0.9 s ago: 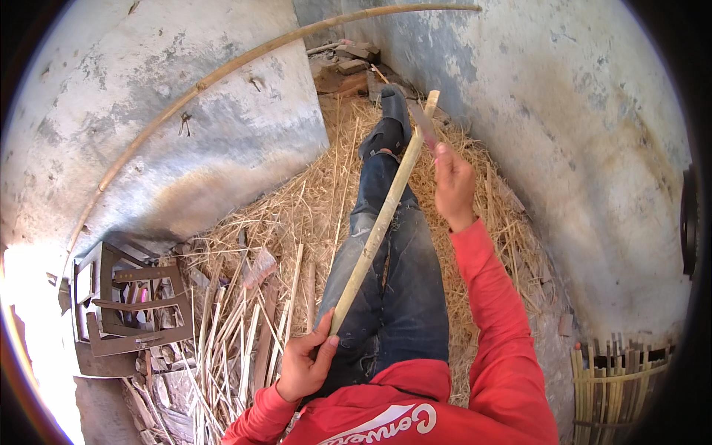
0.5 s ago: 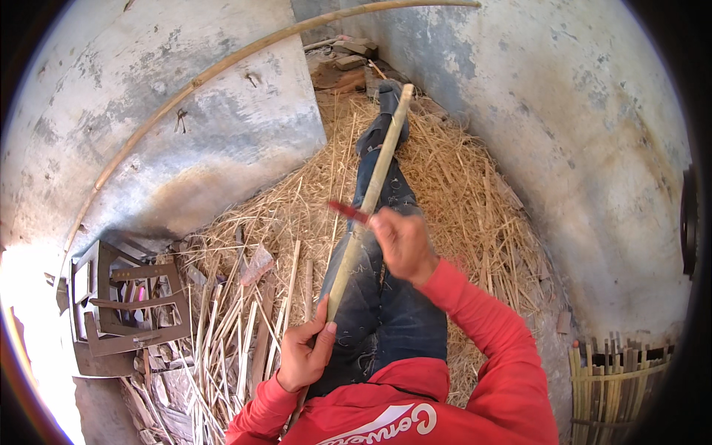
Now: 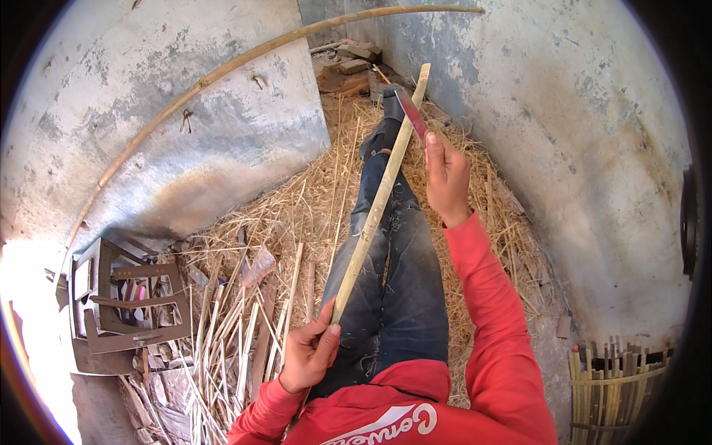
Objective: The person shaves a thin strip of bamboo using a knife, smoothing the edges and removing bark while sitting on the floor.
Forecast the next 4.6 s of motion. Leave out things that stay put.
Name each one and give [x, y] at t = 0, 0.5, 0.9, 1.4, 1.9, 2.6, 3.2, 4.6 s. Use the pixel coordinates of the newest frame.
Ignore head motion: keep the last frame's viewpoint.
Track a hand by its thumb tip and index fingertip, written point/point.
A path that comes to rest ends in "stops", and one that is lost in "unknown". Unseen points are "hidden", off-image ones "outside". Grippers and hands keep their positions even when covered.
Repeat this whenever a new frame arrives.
thin flat bamboo strip: [373, 222] [342, 225] [360, 230] [370, 223] [361, 221] [344, 221] [346, 222] [355, 231]
knife with pink handle: [417, 120] [316, 286] [379, 180] [352, 232] [383, 176] [330, 271] [339, 256] [383, 160]
left hand: [335, 328]/[336, 301] [330, 309]/[332, 285] [339, 316]/[339, 290] [342, 319]/[349, 298] [337, 323]/[340, 291] [322, 306]/[334, 284] [325, 307]/[339, 284] [325, 333]/[338, 299]
right hand: [429, 141]/[424, 158] [340, 282]/[349, 285] [366, 213]/[373, 215] [369, 235]/[374, 245] [397, 188]/[399, 207] [351, 267]/[365, 275] [358, 260]/[368, 270] [396, 170]/[392, 189]

